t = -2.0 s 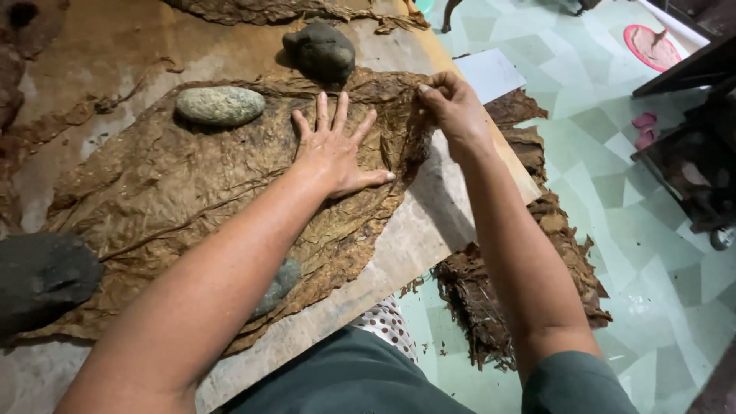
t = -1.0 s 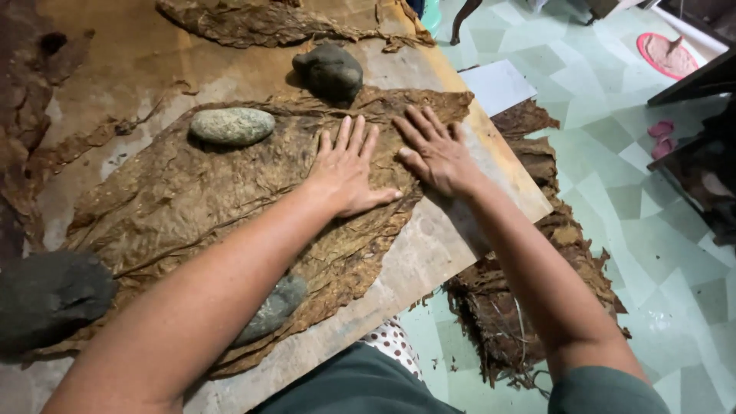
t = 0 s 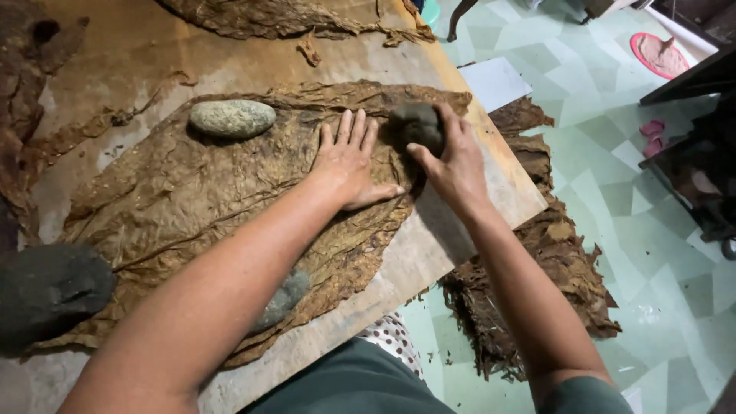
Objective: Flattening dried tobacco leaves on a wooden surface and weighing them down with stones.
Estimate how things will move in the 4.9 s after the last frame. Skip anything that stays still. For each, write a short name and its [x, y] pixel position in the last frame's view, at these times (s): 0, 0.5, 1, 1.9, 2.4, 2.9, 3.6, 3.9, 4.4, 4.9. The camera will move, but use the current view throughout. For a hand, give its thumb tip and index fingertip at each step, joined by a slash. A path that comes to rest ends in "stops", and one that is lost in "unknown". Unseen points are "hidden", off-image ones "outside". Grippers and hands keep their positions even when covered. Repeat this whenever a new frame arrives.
lumpy black stone: [416, 127] [402, 162] stops
tobacco leaf with dark brown underside: hidden outside outside outside [97, 111] [225, 77] [218, 101] [234, 64] [220, 56] [197, 62]
left hand: [402, 194]/[373, 127] [374, 175]/[350, 113] outside outside [17, 233]/[20, 217] [213, 150]/[172, 104] [167, 81]/[166, 79] [236, 93]/[240, 98] [210, 93]/[186, 87] [183, 75]/[188, 83]
right hand: [405, 150]/[433, 104] [416, 174]/[442, 134] [402, 220]/[402, 204] [413, 210]/[408, 197] [208, 60]/[191, 85] [248, 84]/[252, 81] [281, 73]/[294, 78] [253, 31]/[264, 62] [262, 26]/[245, 27] [228, 21]/[228, 56]

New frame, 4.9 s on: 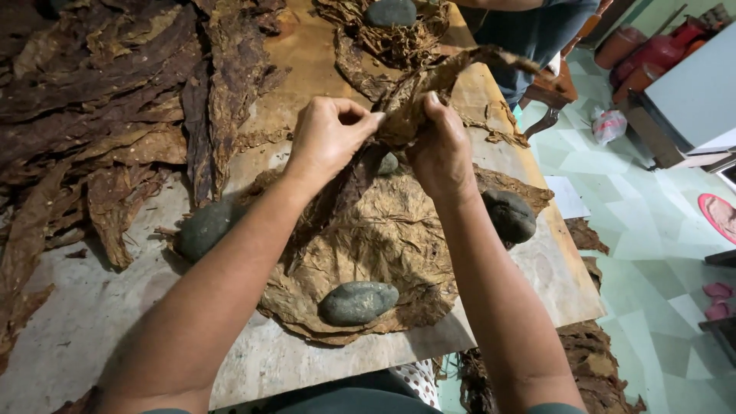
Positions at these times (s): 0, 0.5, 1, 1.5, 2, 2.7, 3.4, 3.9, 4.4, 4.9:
tobacco leaf with dark brown underside: [397, 115] [390, 123] [401, 121] [410, 112] [385, 121] [396, 104] [353, 109] [363, 108] [350, 100] [309, 98]
left hand: [377, 119]/[374, 125] [309, 79]/[312, 76] [298, 68]/[305, 78] [319, 68]/[324, 52] [364, 72]/[363, 55] [281, 46]/[294, 33] [302, 62]/[294, 70] [281, 55]/[280, 69] [257, 43]/[267, 52] [278, 17]/[273, 17]
right hand: [431, 98]/[419, 117] [485, 97]/[468, 91] [505, 67]/[497, 64] [489, 57]/[473, 31] [343, 24]/[352, 21] [400, 22]/[400, 22] [357, 47]/[359, 56] [380, 42]/[381, 53] [377, 27]/[365, 34] [300, 32]/outside

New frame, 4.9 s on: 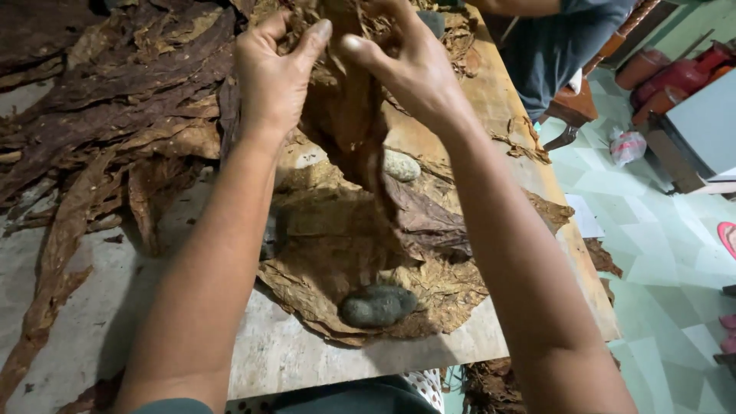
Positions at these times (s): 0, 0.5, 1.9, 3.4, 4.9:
tobacco leaf with dark brown underside: [351, 103] [353, 91] [401, 105] [408, 108] [446, 102]
left hand: [330, 26]/[325, 25] [302, 9]/[307, 38] [323, 59]/[302, 74] [316, 41]/[303, 59] [356, 53]/[355, 91]
right hand: [352, 41]/[367, 3] [381, 15]/[381, 14] [479, 45]/[475, 61] [499, 50]/[492, 45] [429, 173]/[431, 168]

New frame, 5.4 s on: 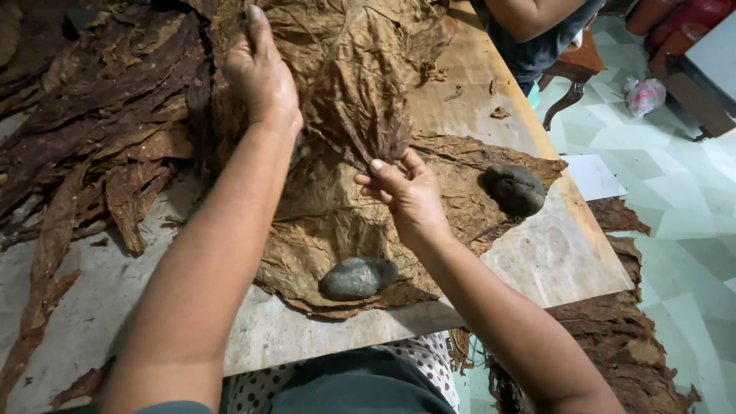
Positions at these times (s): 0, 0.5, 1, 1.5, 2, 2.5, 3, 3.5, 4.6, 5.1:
large round dark grey stone: [219, 218] [219, 218] [219, 218] [219, 218] [219, 218] [219, 218] [219, 218] [184, 226] [294, 88] [245, 182]
tobacco leaf with dark brown underside: [362, 69] [336, 74] [363, 128] [389, 62] [394, 72] [537, 80] [420, 186] [420, 188] [371, 203] [394, 197]
left hand: [250, 14]/[266, 55] outside/[252, 36] [378, 61]/[378, 51] [307, 2]/[283, 15] [320, 18]/[311, 63] unknown
right hand: [374, 164]/[383, 157] [389, 170]/[397, 163] [374, 40]/[370, 29] outside outside [442, 49]/[431, 69] [253, 177]/[259, 161] [209, 240]/[185, 187] [323, 81]/[288, 74] [240, 180]/[247, 151]

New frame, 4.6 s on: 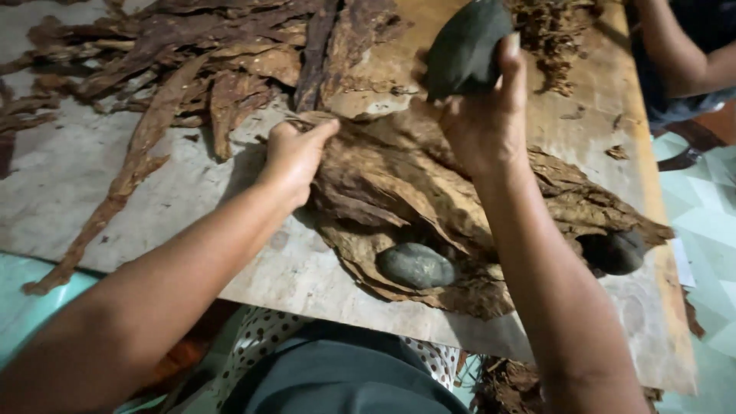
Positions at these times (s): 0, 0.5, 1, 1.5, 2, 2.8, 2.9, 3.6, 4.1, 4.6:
large round dark grey stone: [468, 48] [355, 130] [345, 138] [317, 162] [347, 170] stops
grey-green oval stone: [415, 266] [415, 266] [415, 266] [415, 266] [415, 266] [414, 268] [418, 268] [472, 169] [473, 166] [423, 251]
tobacco leaf with dark brown underside: [454, 195] [479, 199] [480, 200] [476, 199] [466, 203] [461, 196] [464, 196] [458, 213] [456, 210] [473, 189]
left hand: [337, 128]/[315, 144] [339, 197]/[306, 175] [300, 214]/[283, 192] [291, 205]/[285, 189] [382, 147]/[377, 124] [366, 241]/[365, 237] [363, 241]/[366, 240] [389, 263]/[391, 255] [371, 296]/[405, 274] [392, 309]/[400, 281]
right hand: [506, 50]/[449, 32] [349, 126]/[359, 99] [334, 160]/[346, 112] [308, 186]/[320, 129] [468, 122]/[469, 104] [424, 300]/[411, 237] [426, 303]/[416, 239] [484, 169]/[464, 155] [483, 172]/[474, 150] [430, 271]/[427, 217]

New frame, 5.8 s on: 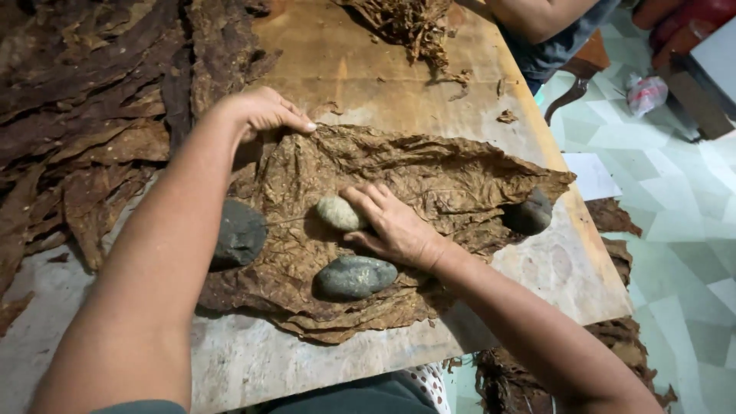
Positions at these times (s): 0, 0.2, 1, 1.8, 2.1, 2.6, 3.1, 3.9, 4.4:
pale speckled oval stone: [342, 213] [340, 215] [346, 197] [429, 114] [360, 186] [358, 195] [359, 195] [327, 136] [355, 147]
tobacco leaf with dark brown underside: [385, 201] [386, 207] [378, 207] [385, 212] [379, 215] [376, 218] [377, 220] [371, 218] [367, 203]
left hand: [310, 133]/[307, 124] [296, 146]/[294, 139] [278, 123]/[277, 125] [352, 146]/[329, 131] [346, 121]/[338, 117] [336, 116]/[332, 110] [312, 125]/[297, 131] [310, 115]/[301, 115] [414, 239]/[413, 219]
right hand: [344, 237]/[341, 189] [344, 239]/[338, 192] [350, 222]/[350, 176] [411, 130]/[436, 101] [358, 207]/[361, 161] [358, 221]/[357, 176] [357, 220]/[357, 176] [324, 158]/[328, 115] [532, 199]/[542, 182]

